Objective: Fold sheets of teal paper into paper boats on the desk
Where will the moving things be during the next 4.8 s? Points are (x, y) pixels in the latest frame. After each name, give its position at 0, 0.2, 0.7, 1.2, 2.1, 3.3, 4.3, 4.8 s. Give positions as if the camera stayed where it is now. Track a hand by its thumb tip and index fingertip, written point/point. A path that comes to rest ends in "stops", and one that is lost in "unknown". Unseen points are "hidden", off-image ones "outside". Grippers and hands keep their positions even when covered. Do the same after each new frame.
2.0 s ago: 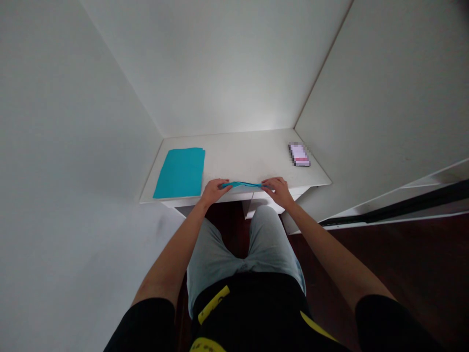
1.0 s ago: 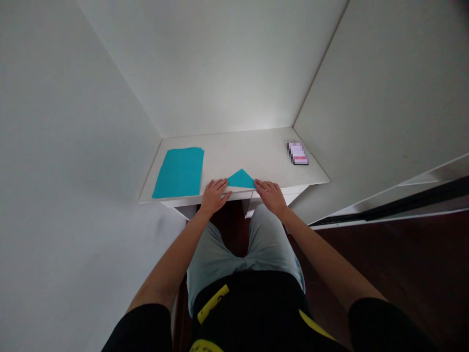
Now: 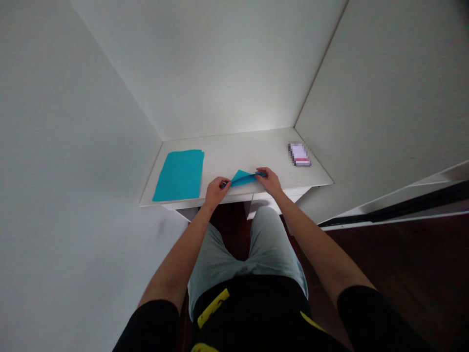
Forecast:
teal folded paper boat: (243, 178) (243, 176) (237, 176) (237, 181) (236, 181) (237, 181) (247, 168) (241, 180)
left hand: (229, 182)/(229, 183) (228, 183)/(228, 184) (234, 182)/(227, 173) (228, 188)/(232, 181) (225, 181)/(226, 175) (225, 179)/(228, 176) (222, 176)/(225, 176) (229, 180)/(225, 171)
right hand: (256, 175)/(256, 170) (253, 171)/(253, 164) (248, 180)/(239, 169) (244, 184)/(237, 175) (248, 178)/(247, 177) (247, 189)/(244, 176) (255, 176)/(255, 179) (249, 182)/(253, 186)

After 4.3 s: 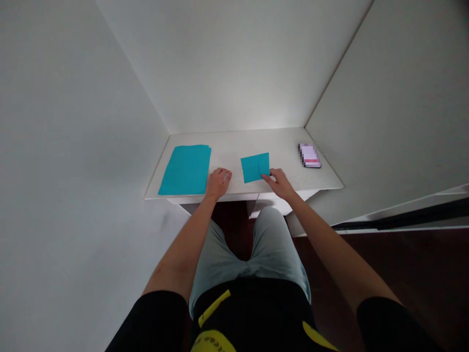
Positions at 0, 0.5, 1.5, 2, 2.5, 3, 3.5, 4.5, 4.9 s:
teal folded paper boat: (255, 167) (247, 179) (246, 186) (244, 186) (246, 185) (246, 185) (245, 171) (249, 180) (249, 182)
left hand: (229, 173)/(231, 173) (236, 178)/(232, 169) (234, 185)/(239, 181) (237, 184)/(239, 181) (236, 184)/(239, 182) (244, 195)/(240, 178) (238, 168)/(236, 169) (244, 175)/(239, 178) (249, 183)/(243, 174)
right hand: (262, 176)/(262, 179) (255, 181)/(259, 186) (255, 191)/(248, 184) (242, 195)/(240, 180) (255, 194)/(254, 180) (255, 195)/(254, 179) (261, 174)/(257, 171) (251, 181)/(250, 180) (249, 182)/(249, 180)

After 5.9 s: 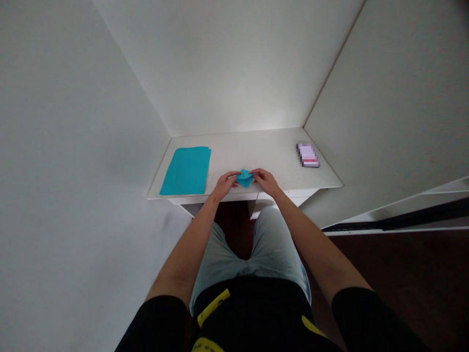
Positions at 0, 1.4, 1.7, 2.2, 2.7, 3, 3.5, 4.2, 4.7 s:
teal folded paper boat: (245, 178) (248, 171) (250, 168) (246, 170) (244, 169) (247, 172) stops
left hand: (238, 175)/(241, 174) (235, 168)/(234, 171) (231, 166)/(228, 170) (247, 183)/(241, 174) (241, 174)/(238, 176) (243, 175)/(239, 177) (231, 166)/(229, 174) (229, 168)/(227, 174) (227, 169)/(227, 175)
right hand: (253, 176)/(249, 174) (258, 166)/(258, 170) (264, 164)/(265, 169) (260, 167)/(260, 169) (257, 169)/(258, 173) (249, 176)/(251, 178) (253, 170)/(250, 181) (258, 167)/(255, 182) (259, 166)/(261, 177)

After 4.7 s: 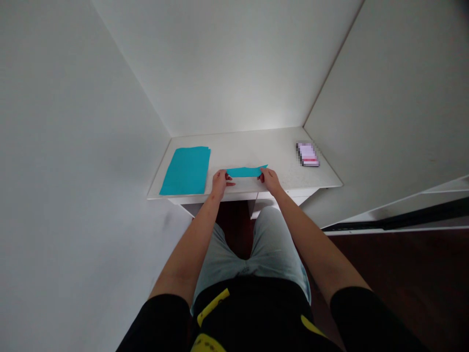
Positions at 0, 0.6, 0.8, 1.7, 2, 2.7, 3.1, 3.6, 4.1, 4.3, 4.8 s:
teal folded paper boat: (245, 172) (245, 170) (251, 163) (280, 154) stops
teal paper sheet: (187, 170) (187, 170) (187, 170) (187, 170) (186, 171) (207, 174) (232, 178) (239, 182) (243, 183) (253, 171) (245, 169)
left hand: (226, 169)/(226, 175) (224, 166)/(223, 169) (225, 167)/(222, 167) (219, 177)/(215, 172) (202, 196)/(199, 189) (200, 175)/(196, 178) (196, 173)/(197, 173) (220, 193)/(215, 190) (227, 197)/(232, 190) (227, 160)/(224, 158) (220, 147)/(218, 151)
right hand: (259, 166)/(261, 177) (263, 164)/(262, 167) (271, 162)/(270, 163) (289, 165)/(292, 163) (287, 163)/(290, 165) (287, 165)/(289, 166) stops

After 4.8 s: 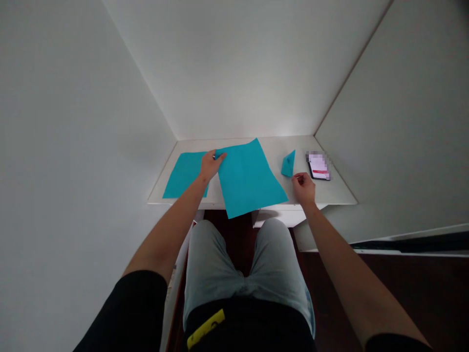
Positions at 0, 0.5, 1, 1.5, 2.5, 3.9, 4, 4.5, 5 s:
teal paper sheet: (249, 178) (241, 175) (244, 176) (248, 184) (255, 188) (247, 188) (248, 188) (250, 189) (245, 188)
left hand: (225, 154)/(223, 158) (227, 166)/(230, 165) (239, 178)/(239, 170) (256, 188)/(252, 174) (249, 191)/(237, 174) (248, 192)/(246, 177) (249, 192)/(246, 177) (250, 191)/(236, 171) (239, 178)/(231, 166)
right hand: (293, 178)/(294, 178) (292, 177)/(294, 179) (291, 178)/(293, 179) (296, 175)/(297, 177) (263, 187)/(273, 169) (247, 193)/(251, 178) (253, 198)/(255, 181) (264, 197)/(262, 186) (259, 192)/(255, 184)

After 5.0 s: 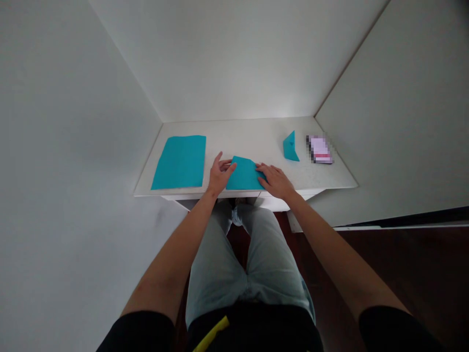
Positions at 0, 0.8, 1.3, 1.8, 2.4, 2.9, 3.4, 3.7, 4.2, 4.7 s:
teal paper sheet: (245, 174) (253, 177) (254, 176) (250, 175) (249, 173) (250, 177) (250, 176) (249, 176) (241, 183) (246, 159)
left hand: (237, 163)/(227, 151) (255, 169)/(252, 158) (259, 176)/(253, 156) (245, 187)/(245, 169) (239, 182)/(242, 176) (235, 176)/(241, 168) (251, 196)/(252, 177) (240, 195)/(239, 175) (223, 194)/(229, 184) (231, 167)/(227, 168)
right hand: (259, 178)/(255, 170) (259, 178)/(253, 170) (259, 178)/(251, 169) (258, 178)/(251, 171) (257, 181)/(252, 174) (265, 174)/(257, 166) (260, 175)/(255, 168) (258, 175)/(255, 167) (263, 172)/(255, 170) (272, 164)/(261, 161)

